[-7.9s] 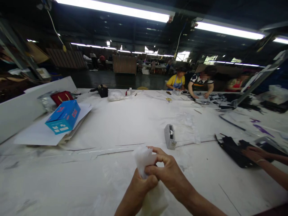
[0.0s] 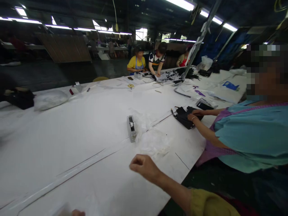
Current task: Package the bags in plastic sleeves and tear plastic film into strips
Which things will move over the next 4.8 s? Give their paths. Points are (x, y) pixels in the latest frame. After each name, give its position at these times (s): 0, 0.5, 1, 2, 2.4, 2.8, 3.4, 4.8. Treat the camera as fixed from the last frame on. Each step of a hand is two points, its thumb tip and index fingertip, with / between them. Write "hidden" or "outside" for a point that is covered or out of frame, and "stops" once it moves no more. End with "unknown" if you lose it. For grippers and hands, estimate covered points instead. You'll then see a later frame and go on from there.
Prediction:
bunch of translucent plastic strips: hidden hidden (113, 182) outside outside outside outside hidden
translucent plastic strip: hidden (142, 135) (142, 150) outside outside outside outside hidden

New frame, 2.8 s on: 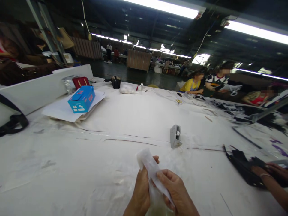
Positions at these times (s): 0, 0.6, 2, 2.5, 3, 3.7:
bunch of translucent plastic strips: (144, 163) (144, 159) hidden hidden (140, 147) (169, 160)
translucent plastic strip: hidden hidden hidden (210, 197) (199, 175) (182, 162)
right hand: (158, 170)/(157, 179) (154, 164)/(155, 176) (204, 162)/(201, 158) (213, 193)/(205, 187) (195, 168)/(194, 173) (180, 163)/(187, 171)

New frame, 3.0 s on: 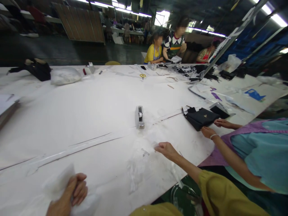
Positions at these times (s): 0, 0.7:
bunch of translucent plastic strips: (61, 183) (110, 177)
translucent plastic strip: (160, 153) (128, 169)
left hand: (83, 174)/(87, 179) (118, 172)/(123, 169)
right hand: (156, 148)/(157, 152) (128, 169)/(137, 174)

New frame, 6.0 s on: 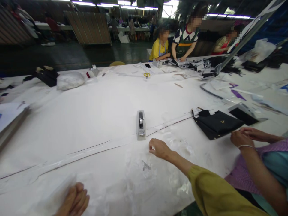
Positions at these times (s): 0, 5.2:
bunch of translucent plastic strips: (61, 195) outside
left hand: (75, 182)/(79, 192) (44, 214)/(59, 207)
right hand: (151, 151)/(151, 150) (154, 133)/(155, 136)

